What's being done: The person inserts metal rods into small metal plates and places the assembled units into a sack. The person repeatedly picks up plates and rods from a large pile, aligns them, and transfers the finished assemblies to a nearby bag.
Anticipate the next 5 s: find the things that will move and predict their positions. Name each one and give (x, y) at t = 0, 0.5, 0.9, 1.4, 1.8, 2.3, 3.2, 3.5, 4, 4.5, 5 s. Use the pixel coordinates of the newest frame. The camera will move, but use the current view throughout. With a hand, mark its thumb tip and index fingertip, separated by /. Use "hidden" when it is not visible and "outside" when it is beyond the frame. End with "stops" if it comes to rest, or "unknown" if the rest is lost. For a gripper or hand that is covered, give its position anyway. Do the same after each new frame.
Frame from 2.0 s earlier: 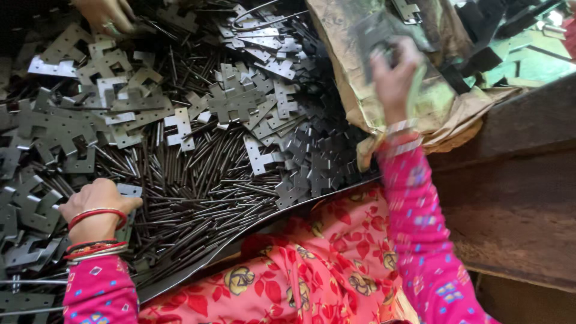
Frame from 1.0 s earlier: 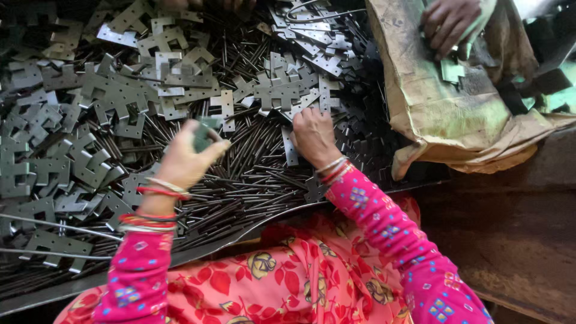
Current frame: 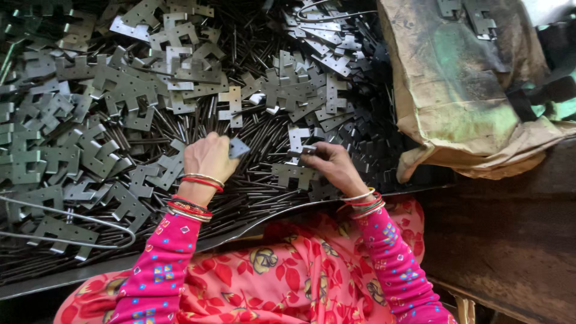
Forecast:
notched metal hinge plate: (237, 148) (250, 158) (273, 172) (234, 139) (258, 158) (256, 165) (475, 59) (473, 75) (464, 73) stops
notched metal hinge plate: (309, 150) (304, 153) (303, 151) (306, 146) (267, 156) (260, 169) (477, 62) (475, 77) (466, 74) stops
notched metal hinge plate: (169, 166) (169, 166) (169, 166) (169, 166) (169, 166) (169, 166) (184, 152) (182, 148) (154, 109) (200, 137) (231, 148)
notched metal hinge plate: (293, 175) (293, 175) (293, 175) (293, 175) (293, 175) (293, 175) (293, 175) (293, 175) (281, 170) (283, 166) (275, 135)
left hand: (235, 159)/(226, 152) (244, 169)/(233, 159) (263, 182)/(259, 173) (245, 127)/(259, 141) (250, 132)/(270, 143) (250, 138)/(268, 145) (182, 172)/(162, 145) (191, 165)/(162, 141) (144, 114)/(167, 95) (204, 151)/(192, 146) (239, 134)/(255, 134)
right hand: (305, 159)/(305, 155) (310, 143)/(306, 141) (303, 146)/(301, 140) (305, 150)/(306, 134) (267, 158)/(271, 141) (266, 172)/(262, 161) (451, 75)/(456, 69) (488, 72)/(500, 66) (278, 181)/(287, 164) (288, 175)/(292, 165) (284, 148)/(287, 134)

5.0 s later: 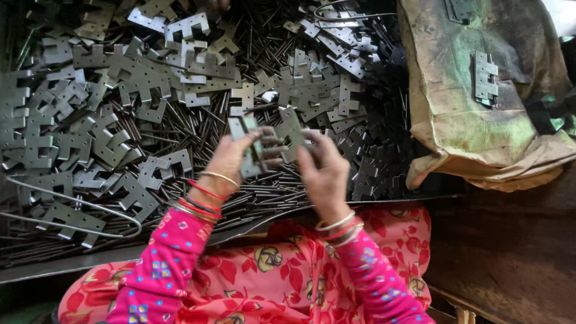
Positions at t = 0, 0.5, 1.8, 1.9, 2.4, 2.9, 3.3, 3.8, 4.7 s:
notched metal hinge plate: (246, 144) (266, 152) (520, 79) (533, 63) (533, 63) hidden hidden hidden hidden
notched metal hinge plate: (290, 133) (275, 156) (522, 82) (536, 65) (536, 65) hidden hidden hidden hidden
notched metal hinge plate: (168, 167) (168, 167) (168, 94) (198, 114) (230, 134) (233, 149) (252, 157) (194, 118) (268, 154)
notched metal hinge plate: (314, 143) (314, 143) (314, 143) (314, 143) (307, 133) (302, 148) (319, 137) (309, 157) (277, 162)
left hand: (253, 130)/(268, 131) (268, 137)/(287, 144) (147, 83)/(160, 95) (184, 104)/(196, 107) (239, 147)/(227, 141) (237, 156)/(228, 151) (245, 170)/(242, 160) (202, 99)/(214, 100) (266, 137)/(285, 140)
right hand: (297, 147)/(301, 133) (277, 170)/(277, 157) (479, 71)/(508, 60) (428, 95)/(440, 93) (306, 148)/(317, 141) (317, 151)/(315, 144) (319, 154)/(328, 137) (313, 152)/(314, 142) (286, 165)/(282, 150)

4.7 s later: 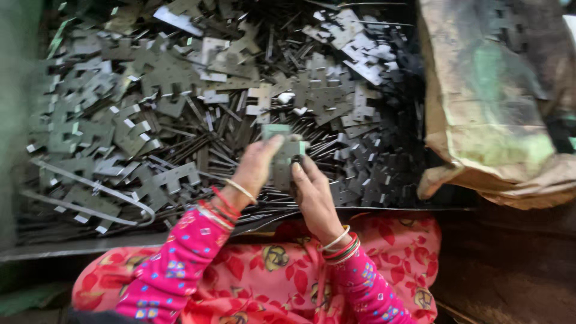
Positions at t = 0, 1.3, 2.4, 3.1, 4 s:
notched metal hinge plate: (280, 153) (507, 78) (507, 78) hidden hidden
notched metal hinge plate: (288, 162) (513, 79) (513, 79) hidden hidden
notched metal hinge plate: (177, 177) (237, 141) (281, 164) (228, 119) (280, 156)
notched metal hinge plate: hidden hidden (338, 141) (329, 125) (286, 157)
left hand: (280, 136)/(297, 140) (223, 100)/(244, 116) (266, 171)/(267, 168) (219, 97)/(235, 104) (242, 131)/(223, 133)
right hand: (298, 165)/(294, 150) (481, 93)/(497, 84) (333, 156)/(352, 150) (353, 138)/(350, 131) (295, 163)/(292, 153)

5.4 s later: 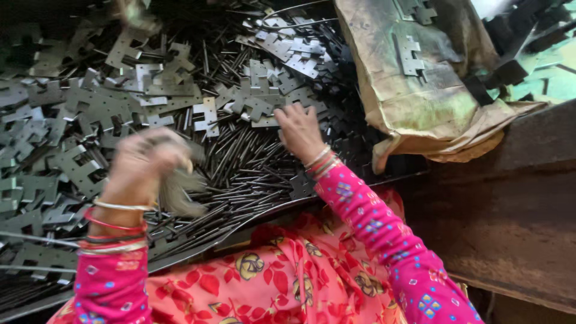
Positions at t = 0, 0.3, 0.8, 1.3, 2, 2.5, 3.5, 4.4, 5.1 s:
notched metal hinge plate: (178, 184) (96, 127) (224, 154) (171, 150) (223, 163) (251, 165) (423, 57) (423, 57) hidden
notched metal hinge plate: (268, 120) (278, 113) (296, 149) (286, 164) (232, 164) (255, 166) (427, 58) (427, 58) hidden
notched metal hinge plate: hidden hidden (88, 162) (88, 162) (88, 162) (80, 166) (109, 148) (229, 179) (195, 151)
notched metal hinge plate: hidden hidden hidden hidden hidden hidden hidden (294, 144) (262, 138)
left hand: (182, 142)/(185, 148) (47, 100)/(77, 103) (218, 165)/(211, 162) (176, 128)/(185, 125) (220, 138)/(240, 141) (106, 157)/(100, 156) (58, 116)/(105, 123) (216, 183)/(224, 178) (203, 144)/(216, 141)
right hand: (282, 127)/(279, 112) (279, 124)/(280, 116) (304, 149)/(301, 149) (297, 152)/(289, 147) (245, 170)/(240, 160) (259, 170)/(257, 161) (358, 75)/(367, 64) (288, 153)/(295, 138) (265, 154)/(267, 126)

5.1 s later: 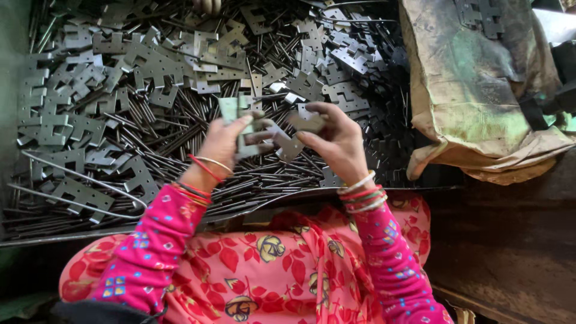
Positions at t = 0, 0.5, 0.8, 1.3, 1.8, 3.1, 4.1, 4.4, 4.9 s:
notched metal hinge plate: (238, 125) (251, 138) (261, 145) (270, 150) (482, 62) (478, 72) hidden hidden hidden
notched metal hinge plate: (306, 121) (298, 125) (266, 148) (274, 151) (485, 64) (481, 73) hidden hidden hidden
notched metal hinge plate: hidden hidden hidden (86, 122) (123, 76) (285, 163) (264, 145) (284, 150) (289, 146)
notched metal hinge plate: (285, 143) (285, 143) (285, 143) (285, 143) (285, 143) (325, 142) (267, 152) (289, 152) (292, 147)
left hand: (244, 121)/(256, 120) (258, 129)/(271, 129) (258, 118)/(271, 131) (112, 123)/(93, 116) (136, 66)/(150, 67) (284, 182)/(274, 171) (256, 120)/(275, 123) (283, 122)/(297, 135) (162, 161)/(146, 156)
right hand: (304, 137)/(310, 111) (296, 128)/(295, 119) (278, 154)/(276, 149) (285, 155)/(282, 150) (491, 74)/(494, 70) (327, 146)/(331, 145) (289, 142)/(292, 136) (287, 163)/(285, 156) (292, 159)/(293, 151)

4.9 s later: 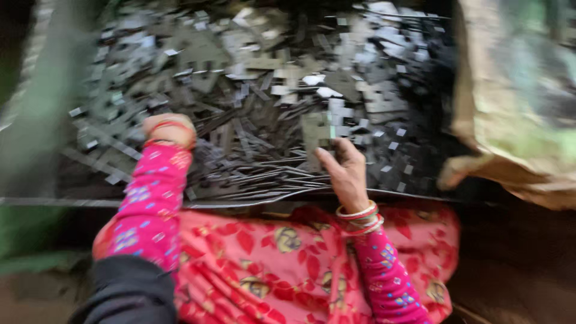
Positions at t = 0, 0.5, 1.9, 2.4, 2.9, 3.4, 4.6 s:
notched metal hinge plate: (317, 137) outside (534, 82) hidden hidden hidden hidden
notched metal hinge plate: (320, 139) outside (539, 83) hidden hidden hidden hidden
notched metal hinge plate: hidden (232, 106) (261, 97) (270, 122) (281, 129) (300, 130) (573, 88)
notched metal hinge plate: (339, 115) (339, 115) (340, 131) (280, 135) (293, 139) (311, 134) outside
left hand: (196, 136)/(182, 129) (221, 75)/(236, 84) (276, 112)/(276, 121) (264, 109)/(284, 120) (283, 119)/(295, 112) (244, 176)/(243, 176) (263, 154)/(263, 144)
right hand: (318, 150)/(320, 142) (563, 70)/outside (348, 134)/(347, 131) (273, 152)/(279, 137) (293, 147)/(292, 137) (310, 146)/(312, 136) (412, 108)/(422, 105)

